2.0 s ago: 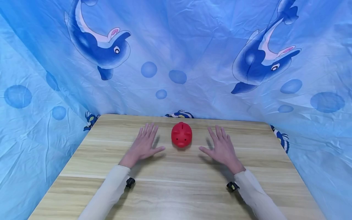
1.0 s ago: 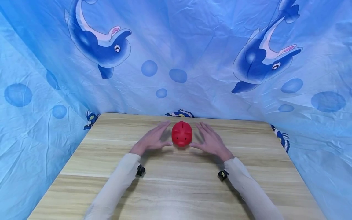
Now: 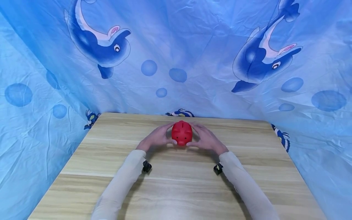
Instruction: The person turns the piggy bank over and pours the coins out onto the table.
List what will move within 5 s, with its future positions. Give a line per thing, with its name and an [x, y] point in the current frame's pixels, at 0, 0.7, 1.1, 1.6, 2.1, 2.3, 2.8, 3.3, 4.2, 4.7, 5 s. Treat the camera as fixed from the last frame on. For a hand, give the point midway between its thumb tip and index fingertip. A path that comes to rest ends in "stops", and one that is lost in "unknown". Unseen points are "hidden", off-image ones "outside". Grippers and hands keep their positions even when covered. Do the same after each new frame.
left hand: [174, 133] [175, 134] [175, 134] [175, 132] [177, 132] [176, 132] [176, 129] stops
right hand: [184, 134] [184, 134] [183, 134] [186, 134] [186, 133] [187, 133] [189, 129] [188, 128] stops

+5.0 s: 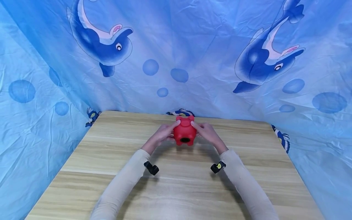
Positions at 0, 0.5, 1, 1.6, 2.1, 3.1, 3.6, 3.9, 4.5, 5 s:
right hand: [188, 126] [190, 125] [187, 131] [186, 132] [187, 132] [189, 132] [189, 133] [189, 133] [194, 131] [186, 137]

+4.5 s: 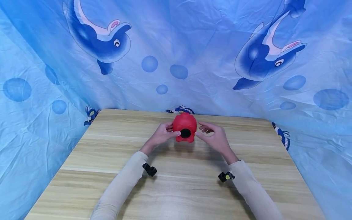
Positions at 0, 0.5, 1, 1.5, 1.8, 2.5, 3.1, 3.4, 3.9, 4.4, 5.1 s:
right hand: [194, 129] [185, 135] stops

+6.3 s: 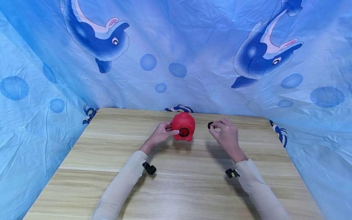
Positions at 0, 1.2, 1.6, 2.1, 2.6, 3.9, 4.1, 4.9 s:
round black stopper: [211, 126] [237, 127] [241, 130] [243, 133] [244, 135] hidden hidden [244, 136]
right hand: [210, 127] [237, 128] [241, 131] [243, 134] [243, 137] [231, 128] [228, 128] [206, 125]

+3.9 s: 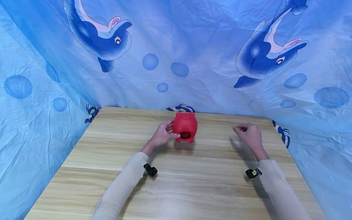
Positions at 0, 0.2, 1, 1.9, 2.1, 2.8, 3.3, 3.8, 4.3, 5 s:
right hand: [234, 128] [230, 128] [208, 125] [191, 126] [190, 126] [191, 126] [192, 127] [192, 126] [193, 125] [190, 128]

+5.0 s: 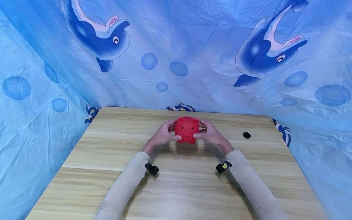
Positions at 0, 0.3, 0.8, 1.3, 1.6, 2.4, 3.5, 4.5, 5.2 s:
right hand: [190, 127] [190, 128] [189, 129] [188, 130] [188, 130] [187, 135] [188, 135] [189, 132] [188, 135]

